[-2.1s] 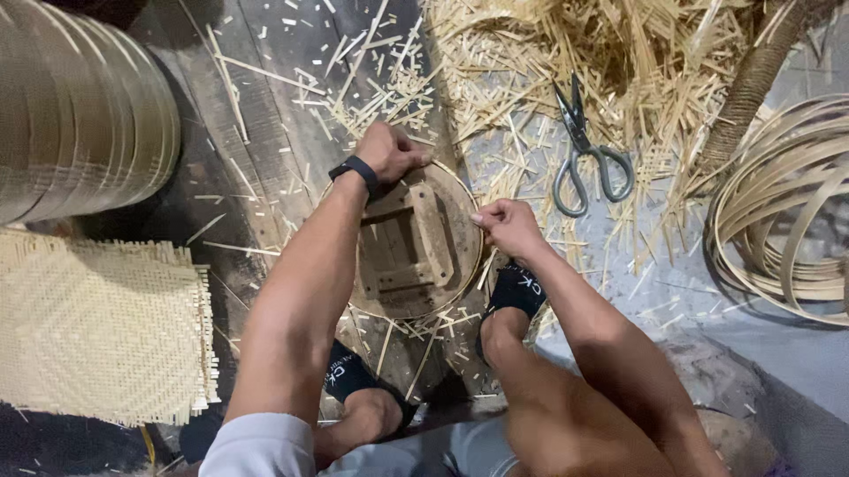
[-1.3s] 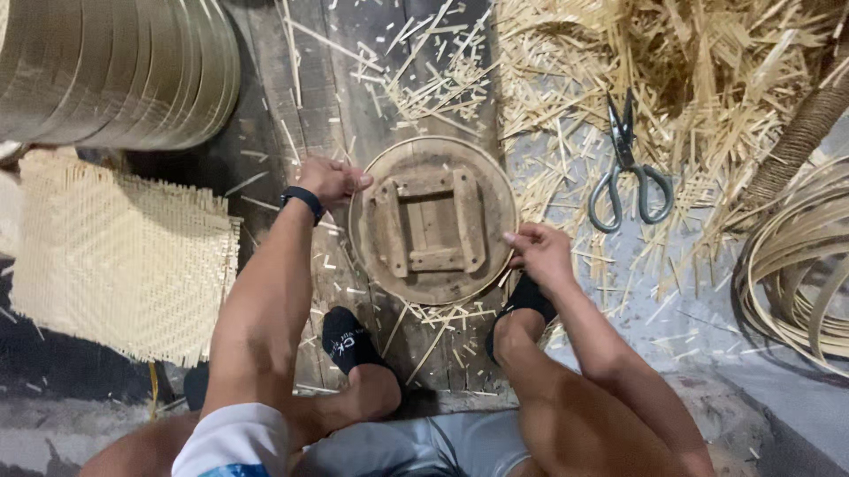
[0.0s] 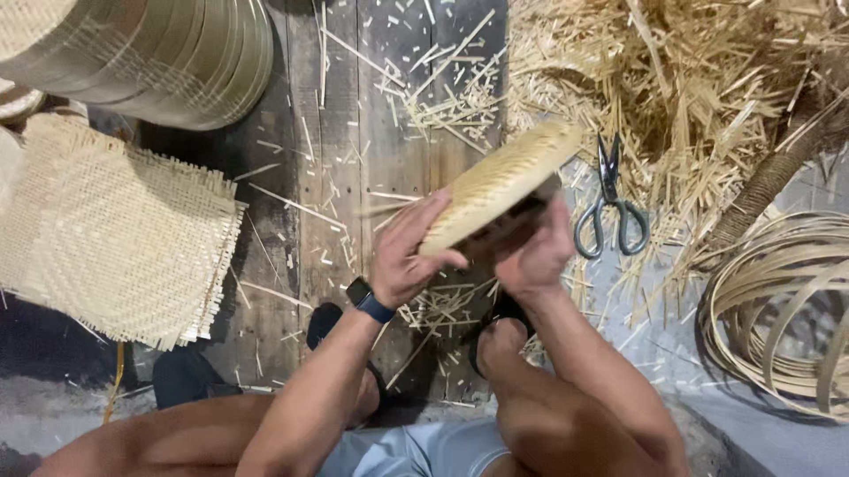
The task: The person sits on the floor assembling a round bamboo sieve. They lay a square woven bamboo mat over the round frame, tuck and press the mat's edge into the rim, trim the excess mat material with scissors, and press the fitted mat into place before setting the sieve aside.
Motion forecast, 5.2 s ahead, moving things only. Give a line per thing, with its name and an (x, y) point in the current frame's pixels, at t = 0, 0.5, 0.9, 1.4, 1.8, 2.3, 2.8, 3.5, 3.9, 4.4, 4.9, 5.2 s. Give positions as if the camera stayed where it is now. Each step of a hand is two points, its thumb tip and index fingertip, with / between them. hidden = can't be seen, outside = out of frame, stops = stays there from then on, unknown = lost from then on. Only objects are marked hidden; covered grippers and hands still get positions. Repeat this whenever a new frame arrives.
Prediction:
round wooden mold: (511, 220) (472, 221) (443, 222) (386, 222) stops
round woven bamboo sieve: (501, 186) (373, 126) (429, 180) (456, 136) (117, 12) (119, 14) (120, 15) hidden hidden hidden hidden hidden
square woven bamboo mat: (113, 232) (113, 232) (113, 232) (113, 232) (113, 232) (113, 232) (113, 232) (130, 227) (144, 243) (390, 182) (353, 155) (69, 247)
square woven bamboo mat: hidden hidden hidden hidden hidden hidden hidden hidden hidden (459, 211) (436, 201) (442, 159)
left hand: (460, 254)/(441, 194) (253, 95)/(284, 119) (358, 126)/(349, 123) (425, 244)/(450, 222) (100, 22)/(112, 7) (97, 33)/(98, 16) (92, 30)/(95, 10) (225, 249)/(209, 247) (208, 228)/(224, 236) (428, 264)/(432, 245) (346, 265)/(353, 234) (8, 344)/outside
right hand: (560, 192)/(513, 169) (546, 227)/(504, 212) (523, 260)/(506, 260) (514, 263)/(512, 268) (523, 258)/(519, 263) (526, 259)/(521, 263) (525, 259)/(521, 264) (528, 257)/(524, 261) (526, 252)/(521, 261) (484, 257)/(475, 232) (485, 239)/(480, 228) (527, 195)/(523, 188)

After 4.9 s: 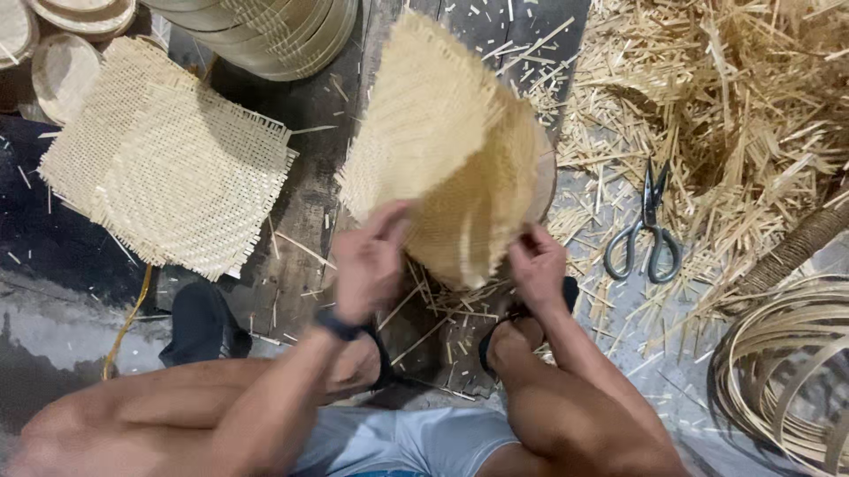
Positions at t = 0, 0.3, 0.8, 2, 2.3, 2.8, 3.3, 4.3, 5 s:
square woven bamboo mat: (418, 126) (138, 158) (199, 229) stops
square woven bamboo mat: (471, 199) (486, 160) (565, 89) (477, 167) (517, 198) (476, 171) stops
thin bamboo hoop: hidden hidden hidden hidden hidden hidden outside (634, 194) (504, 134)
left hand: (382, 235)/(396, 205) (61, 238)/(60, 210) (328, 159)/(323, 158) (406, 183)/(393, 176) (497, 279)/(504, 269) (398, 187)/(383, 175) (315, 165)/(287, 139) (495, 91)/(509, 124) (377, 107)/(390, 108)
right hand: (515, 241)/(512, 230) (563, 208)/(560, 201) (617, 201)/(606, 192) (477, 231)/(489, 195) (481, 248)/(492, 211) (473, 235)/(485, 194) (814, 384)/outside outside/(846, 127) (619, 169)/(629, 142)

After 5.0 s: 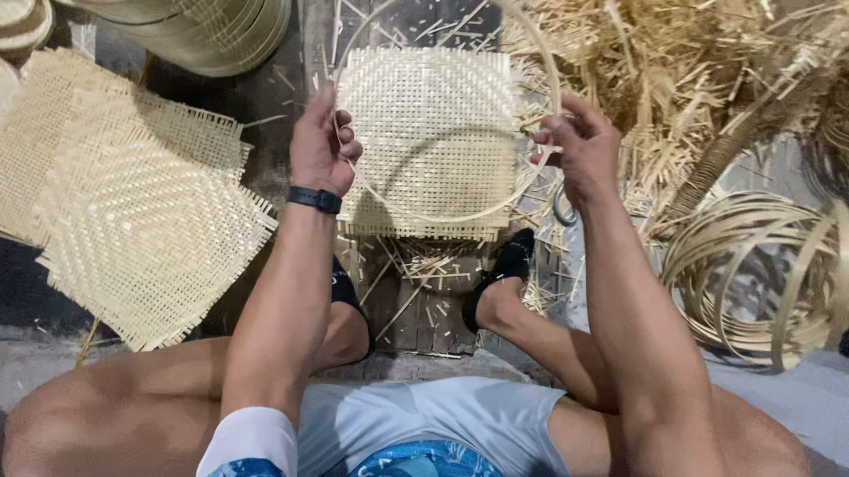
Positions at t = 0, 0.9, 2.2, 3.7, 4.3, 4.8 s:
square woven bamboo mat: (424, 143) (424, 143) (434, 138) (422, 182) (423, 176) (420, 141)
thin bamboo hoop: (447, 103) (435, 147) (438, 153) (421, 186) (422, 178) (419, 144)
left hand: (324, 90)/(336, 91) (359, 151)/(349, 147) (436, 74)/(438, 76) (369, 110)/(367, 144) (368, 102)/(368, 131) (320, 129)/(321, 142)
right hand: (551, 122)/(555, 98) (512, 153)/(516, 145) (408, 227)/(410, 186) (409, 85)/(435, 104) (493, 114)/(481, 147) (604, 73)/(609, 105)

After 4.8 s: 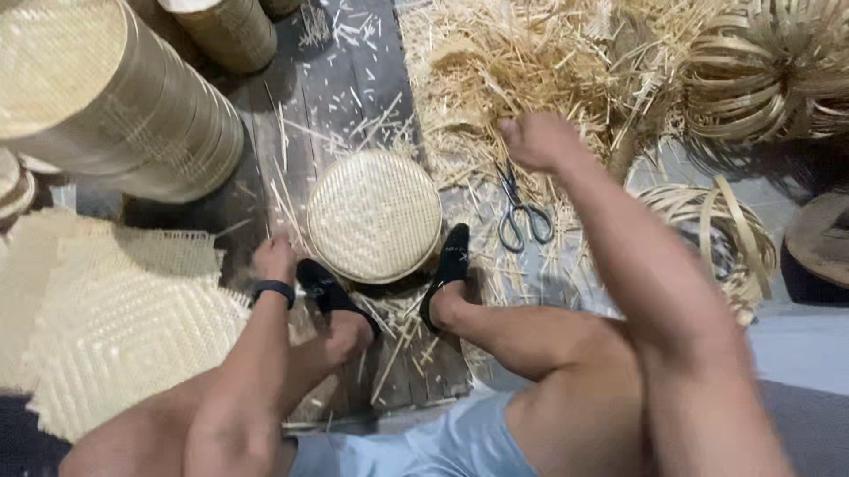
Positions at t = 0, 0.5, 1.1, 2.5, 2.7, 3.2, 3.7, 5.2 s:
round wooden mold: hidden hidden (391, 239) (391, 254) (390, 256) (386, 257) stops
square woven bamboo mat: (374, 215) (369, 236) (391, 238) (391, 254) (390, 256) (386, 256) stops
thin bamboo hoop: (374, 217) (369, 236) (391, 238) (391, 254) (390, 256) (386, 257) stops
large metal scissors: (515, 203) (515, 203) (515, 203) (481, 233) (468, 229) (468, 224) (452, 217) (443, 221)
left hand: (284, 225)/(287, 236) (296, 214)/(315, 231) (290, 223)/(308, 229) (429, 275)/(420, 228) (422, 285)/(424, 238) (423, 263)/(389, 244) (427, 294)/(395, 252) (424, 292)/(399, 234)
right hand: (499, 127)/(514, 149) (435, 199)/(436, 221) (463, 199)/(448, 213) (480, 242)/(498, 235) (479, 241)/(495, 237) (473, 239)/(487, 224) (469, 233)/(483, 222) (471, 232)/(475, 220)

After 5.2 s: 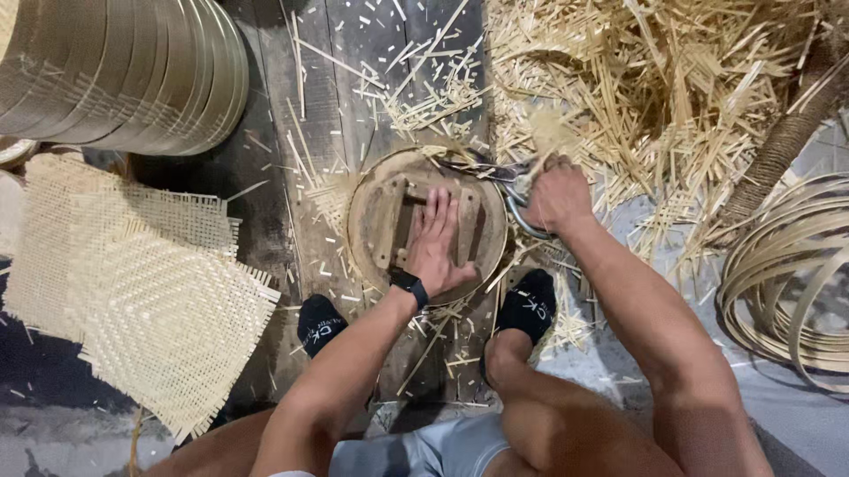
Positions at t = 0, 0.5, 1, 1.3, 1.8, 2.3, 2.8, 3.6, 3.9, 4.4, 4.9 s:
square woven bamboo mat: (427, 225) (423, 225) (423, 222) (424, 221) (427, 221) (420, 221) (415, 223) (415, 235) (414, 238) (417, 231) (446, 203)
thin bamboo hoop: (427, 225) (423, 225) (423, 222) (424, 221) (427, 221) (420, 221) (415, 223) (415, 235) (414, 238) (417, 231) (446, 203)
large metal scissors: (504, 176) (517, 183) (522, 182) (512, 177) (523, 177) (498, 167) (500, 167) (618, 167) stops
left hand: (469, 264)/(447, 194) (442, 287)/(464, 223) (482, 257)/(443, 206) (469, 274)/(449, 211) (441, 291)/(451, 230) (401, 283)/(439, 245) (394, 278)/(434, 251) (443, 160)/(438, 155) (449, 164)/(445, 156) (355, 184)/(349, 188) (394, 261)/(388, 256)
right hand: (538, 189)/(546, 173) (534, 201)/(549, 183) (532, 195)/(552, 184) (537, 196)/(547, 182) (524, 193)/(554, 186) (521, 191)/(540, 166) (514, 189)/(535, 173) (494, 235)/(497, 232) (489, 237)/(495, 240) (487, 259)/(492, 262) (517, 239)/(519, 238)

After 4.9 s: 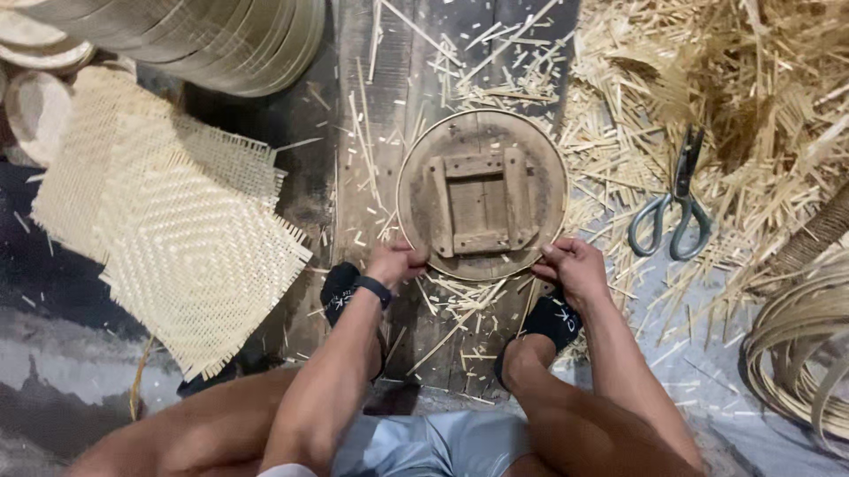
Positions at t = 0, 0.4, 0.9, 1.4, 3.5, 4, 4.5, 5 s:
round wooden mold: (483, 196) (479, 195) (560, 229) (509, 194) (500, 166) (500, 166) hidden hidden
square woven bamboo mat: (202, 272) (202, 272) (202, 272) (202, 272) (202, 272) (184, 243) (484, 179) (490, 178)
square woven bamboo mat: (483, 196) (485, 190) (540, 153) (445, 126) hidden hidden hidden hidden
thin bamboo hoop: (483, 196) (485, 190) (540, 153) (445, 126) hidden hidden hidden hidden
left hand: (419, 244)/(414, 238) (427, 239)/(420, 227) (478, 215)/(463, 168) (329, 77)/(345, 96) unknown
right hand: (547, 247)/(549, 246) (563, 230)/(579, 219) (655, 208)/(599, 170) (578, 219)/(539, 198) (558, 268)/(555, 270) (559, 263)/(558, 266) (609, 188)/(609, 191) (584, 199)/(599, 189)

